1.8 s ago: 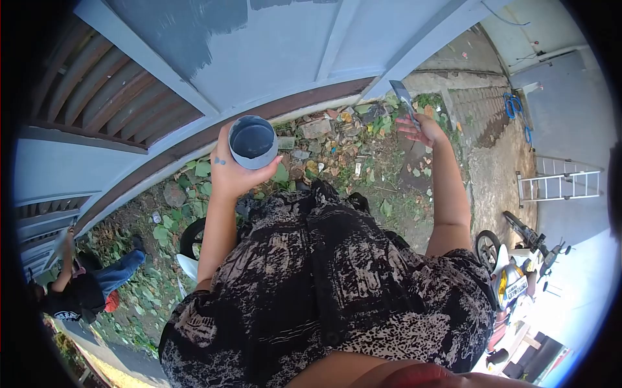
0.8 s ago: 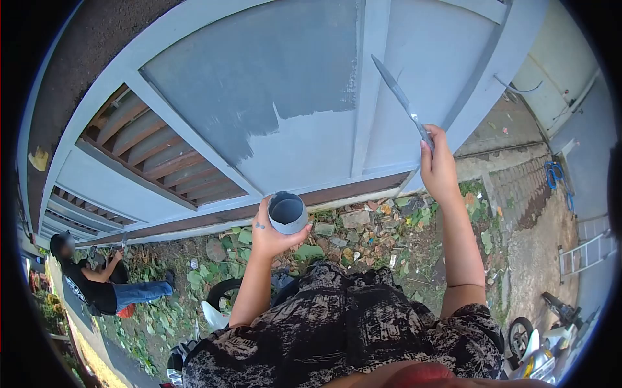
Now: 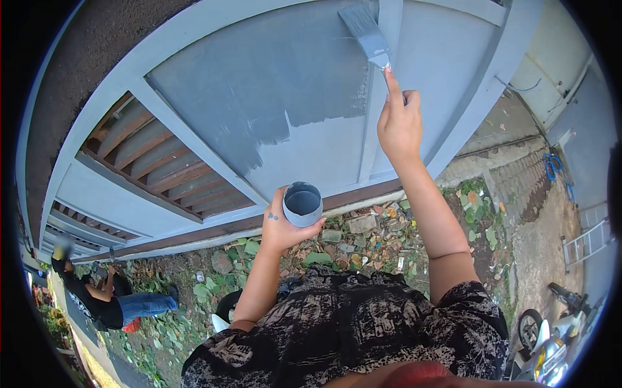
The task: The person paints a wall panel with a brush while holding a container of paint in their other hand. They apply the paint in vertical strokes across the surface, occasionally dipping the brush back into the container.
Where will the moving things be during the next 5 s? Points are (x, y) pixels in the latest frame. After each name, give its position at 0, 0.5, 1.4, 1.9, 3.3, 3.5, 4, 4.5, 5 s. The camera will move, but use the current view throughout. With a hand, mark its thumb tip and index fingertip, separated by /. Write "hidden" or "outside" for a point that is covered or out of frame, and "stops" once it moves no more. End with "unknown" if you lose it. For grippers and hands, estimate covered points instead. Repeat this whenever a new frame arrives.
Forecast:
cut plastic cup of gray paint: (302, 204) (299, 204) (302, 206) hidden (288, 204) (287, 205) (287, 203) (286, 206) (293, 205)
gray paintbrush: (376, 52) (377, 49) (364, 47) (377, 47) (367, 108) (364, 137) (371, 88) (363, 120) (368, 134)
right hand: (389, 100)/(387, 71) (388, 95)/(386, 67) (375, 97)/(376, 66) (374, 96)/(381, 65) (364, 142)/(372, 124) (362, 165)/(369, 151) (364, 132)/(373, 110) (365, 152)/(370, 133) (366, 173)/(373, 151)

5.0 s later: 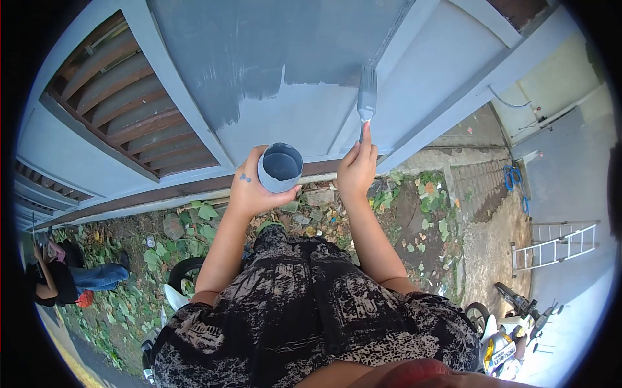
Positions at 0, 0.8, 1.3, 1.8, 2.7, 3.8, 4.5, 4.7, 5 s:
cut plastic cup of gray paint: (280, 167) (276, 165) (272, 169) (268, 172) (270, 173) (263, 178) (276, 173) (275, 172) (265, 169)
gray paintbrush: (366, 107) (354, 106) (382, 93) (379, 46) (355, 90) (372, 83) (388, 45) (378, 54) (364, 76)
right hand: (357, 145)/(368, 124) (352, 139)/(359, 120) (377, 129)/(387, 110) (380, 79)/(375, 62) (359, 117)/(355, 117) (366, 118)/(375, 105) (362, 82)/(388, 61) (354, 87)/(376, 69) (340, 110)/(363, 89)

